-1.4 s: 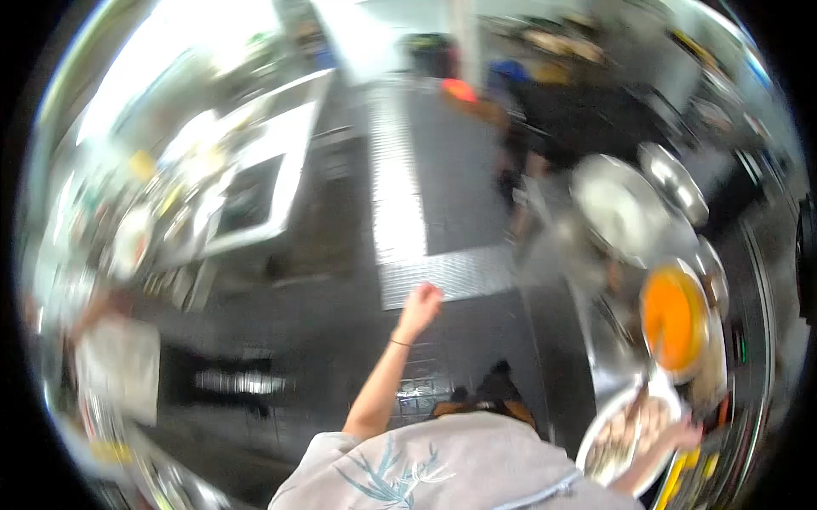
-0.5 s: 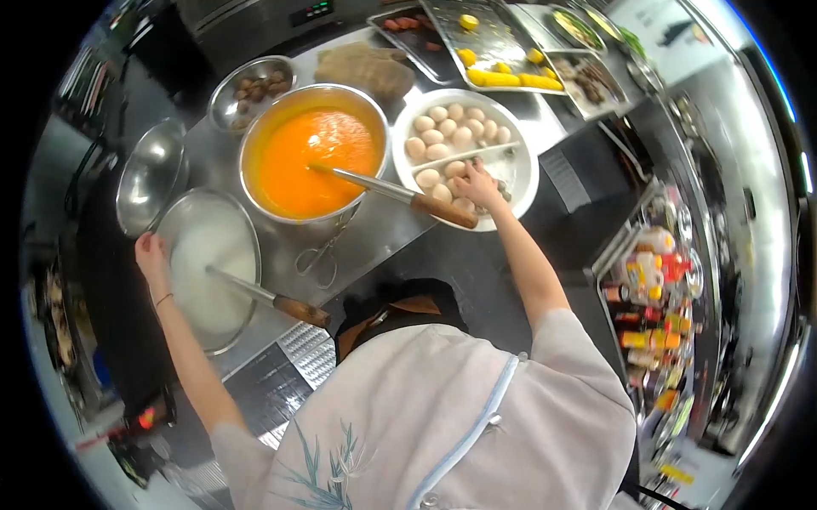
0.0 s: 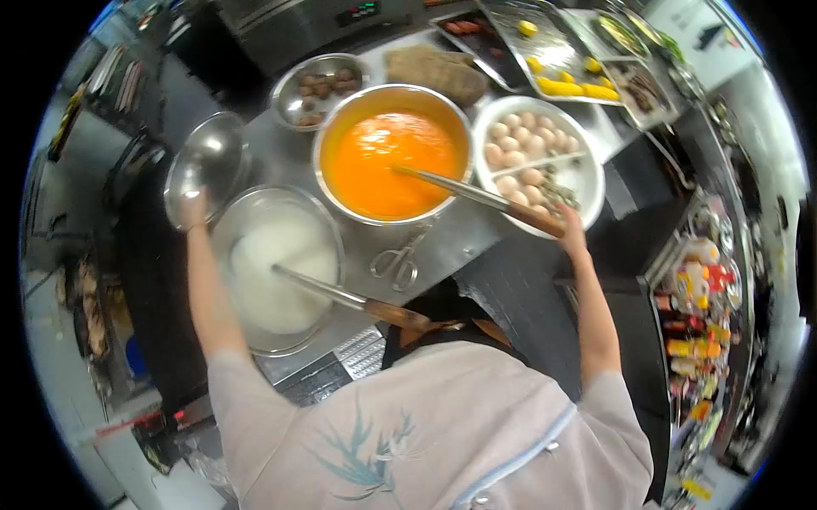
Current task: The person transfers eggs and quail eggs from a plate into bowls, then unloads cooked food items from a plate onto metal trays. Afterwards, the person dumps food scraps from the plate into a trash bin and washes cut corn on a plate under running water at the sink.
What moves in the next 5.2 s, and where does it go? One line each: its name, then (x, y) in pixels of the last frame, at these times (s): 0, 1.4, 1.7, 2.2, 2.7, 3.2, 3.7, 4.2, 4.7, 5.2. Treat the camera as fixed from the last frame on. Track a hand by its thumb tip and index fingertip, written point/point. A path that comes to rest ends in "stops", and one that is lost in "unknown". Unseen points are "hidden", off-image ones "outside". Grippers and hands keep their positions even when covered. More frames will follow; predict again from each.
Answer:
white divided round plate: (537, 166) (517, 171) (520, 168) (521, 250) (514, 340) (460, 494) outside outside outside outside
left hand: (204, 187)/(185, 191) (500, 332)/(504, 341) (519, 213)/(507, 210) unknown
right hand: (555, 216)/(556, 201) (565, 127)/(577, 116) (551, 126)/(559, 111) unknown

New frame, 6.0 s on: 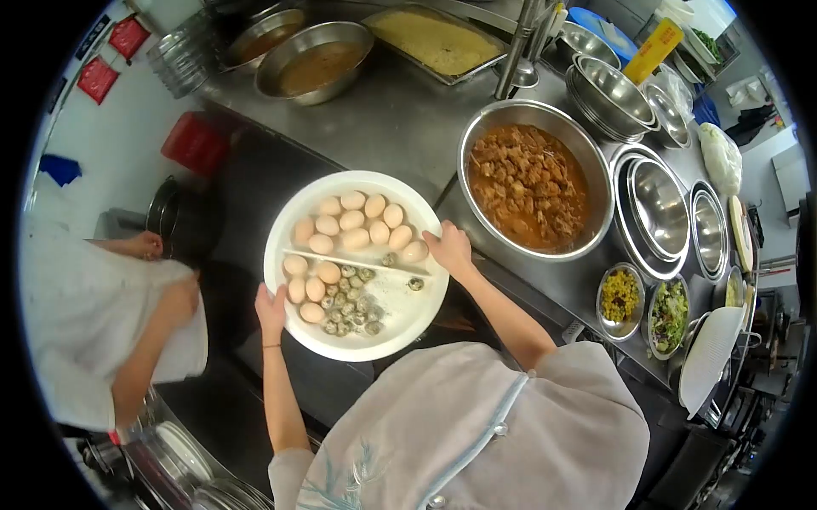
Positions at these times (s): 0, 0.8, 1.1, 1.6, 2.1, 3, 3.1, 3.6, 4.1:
white divided round plate: (356, 265) (360, 138) (382, 140) (374, 146) stops
handful of brown eggs: hidden hidden (392, 83) (399, 99) (394, 110) (375, 111) (377, 107) (545, 130) (615, 222)
left hand: (283, 284)/(278, 283) (293, 116)/(288, 121) (321, 121)/(314, 123) (376, 121)/(386, 85) (375, 127)/(397, 96) (374, 116)/(377, 114) (377, 110)/(383, 108) (552, 131)/(559, 133) (626, 220)/(624, 220)
right hand: (426, 232)/(441, 231) (406, 106)/(447, 114) (406, 105)/(441, 102) (388, 125)/(431, 105) (378, 133)/(405, 111) (368, 123)/(387, 108) (370, 116)/(390, 101) (543, 143)/(559, 133) (617, 223)/(622, 219)

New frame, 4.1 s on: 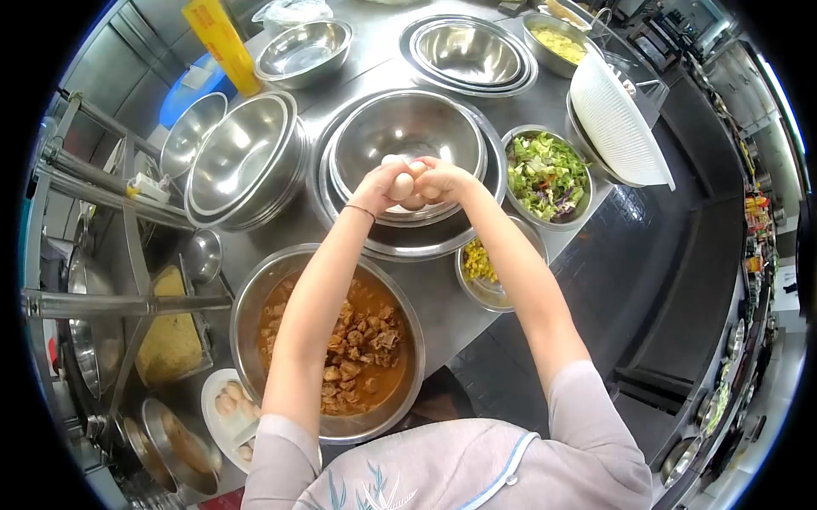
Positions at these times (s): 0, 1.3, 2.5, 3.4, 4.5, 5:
handful of brown eggs: (407, 184) (388, 165) (388, 165) (388, 165) hidden hidden
handful of brown eggs: hidden (225, 400) (216, 378) (420, 172) hidden hidden
handful of brown eggs: hidden (217, 410) (240, 411) (255, 415) (408, 167) hidden
left hand: (409, 169)/(409, 164) (241, 414)/(216, 395) (245, 408)/(246, 403) (254, 389)/(264, 401) (412, 145)/(419, 148) (263, 429)/(246, 417)
right hand: (410, 186)/(407, 163) (260, 422)/(225, 408) (222, 390)/(214, 361) (410, 170)/(418, 156) (419, 158)/(416, 165) (253, 387)/(245, 380)

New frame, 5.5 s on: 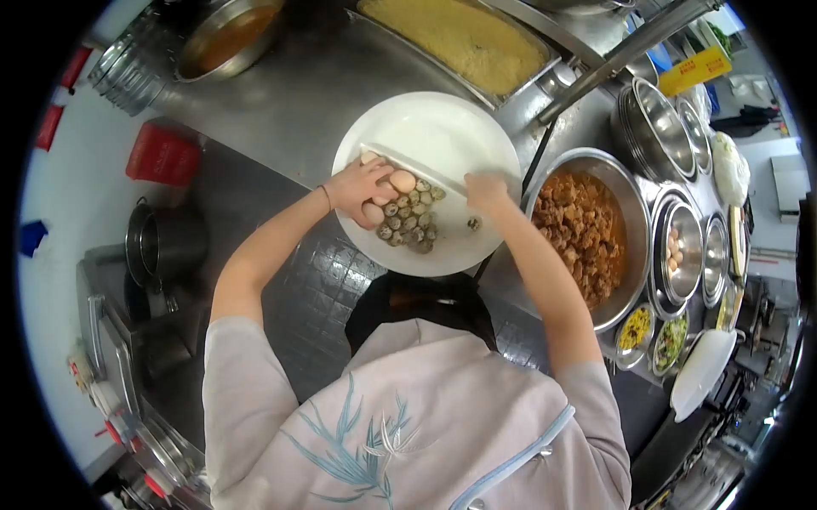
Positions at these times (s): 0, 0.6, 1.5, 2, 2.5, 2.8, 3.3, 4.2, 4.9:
handful of brown eggs: (398, 182) (401, 184) (412, 189) (435, 193) (685, 275) (695, 283) (697, 286) hidden hidden
handful of brown eggs: (374, 185) (373, 179) (389, 196) (381, 166) (398, 139) (632, 189) (698, 271) hidden hidden
single brown egg: (371, 214) (371, 214) (371, 214) (371, 214) (371, 214) (371, 214) (371, 214) (378, 165) (605, 202)
left hand: (369, 223)/(393, 196) (364, 216)/(381, 201) (361, 218)/(383, 207) (378, 167)/(379, 153) (389, 128)/(389, 122) (600, 166)/(602, 155) (694, 252)/(686, 252) (373, 164)/(370, 145) (448, 215)/(445, 161)
right hand: (474, 195)/(472, 183) (398, 184)/(401, 177) (399, 199)/(405, 189) (419, 194)/(423, 188) (667, 252)/(672, 252) (687, 275)/(690, 277) (687, 276)/(695, 279) (505, 169)/(501, 159) (583, 191)/(576, 188)

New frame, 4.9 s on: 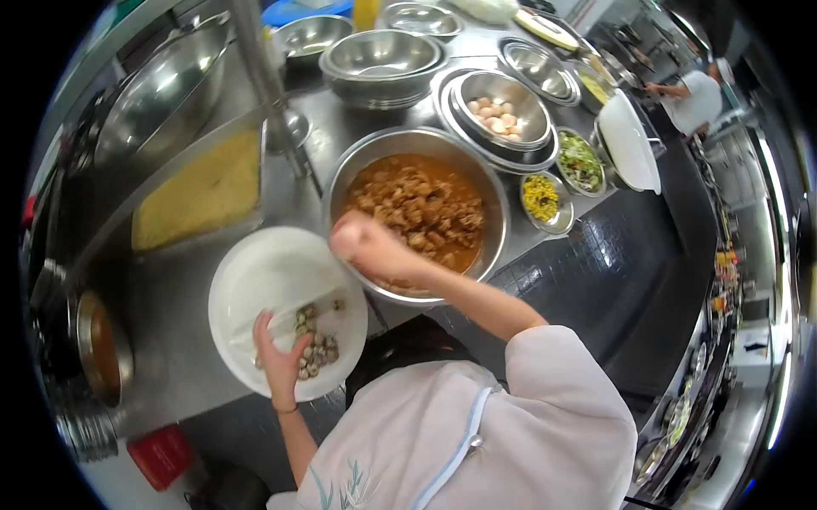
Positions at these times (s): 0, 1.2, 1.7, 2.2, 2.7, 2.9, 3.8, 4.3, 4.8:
large handful of speckled quail eggs: (314, 347) (314, 347) (314, 347) (314, 347) (314, 347) (314, 347) (314, 347) (304, 358) (301, 357)
left hand: (307, 338)/(267, 315) (100, 228)/(88, 216) (105, 136)/(110, 126) (101, 122)/(109, 110) (83, 130)/(86, 113) (65, 189)/(66, 172) (206, 392)/(203, 383) (286, 392)/(252, 341) (306, 379)/(287, 349)
right hand: (340, 234)/(341, 229) (320, 276)/(325, 271) (314, 373)/(319, 369) (327, 385)/(330, 383) (335, 405)/(334, 404) (328, 399)/(331, 403) (318, 354)/(307, 338) (311, 382)/(295, 329) (308, 372)/(286, 339)

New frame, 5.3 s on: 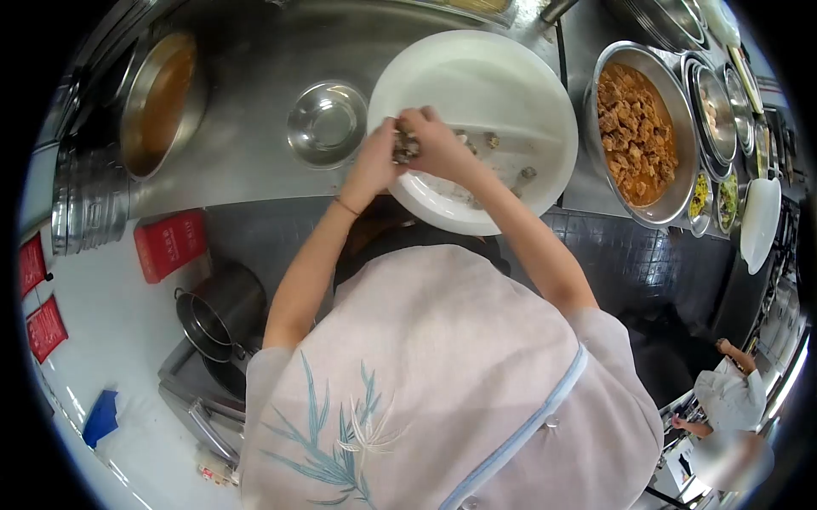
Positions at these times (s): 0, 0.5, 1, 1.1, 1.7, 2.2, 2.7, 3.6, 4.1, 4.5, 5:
large handful of speckled quail eggs: (405, 144) (329, 125) stops
small handful of speckled quail eggs: (485, 149) (485, 149) (484, 145) (483, 153) (480, 190) (456, 174) (394, 122) hidden hidden hidden hidden
left hand: (411, 161)/(399, 120) (328, 149)/(323, 114) (435, 177)/(442, 153) (435, 176)/(442, 158) (475, 189)/(474, 178) (451, 175)/(449, 170) (402, 126)/(404, 119) (304, 162)/(292, 161) (317, 166)/(310, 160) (299, 122)/(276, 108) (426, 56)/(417, 40)
right hand: (405, 159)/(402, 118) (331, 138)/(337, 109) (482, 154)/(500, 137) (465, 150)/(484, 133) (470, 200)/(491, 177) (453, 182)/(458, 158) (395, 139)/(397, 109) (438, 166)/(439, 157) (331, 155)/(327, 143) (508, 154)/(523, 141) (523, 203)/(532, 215)

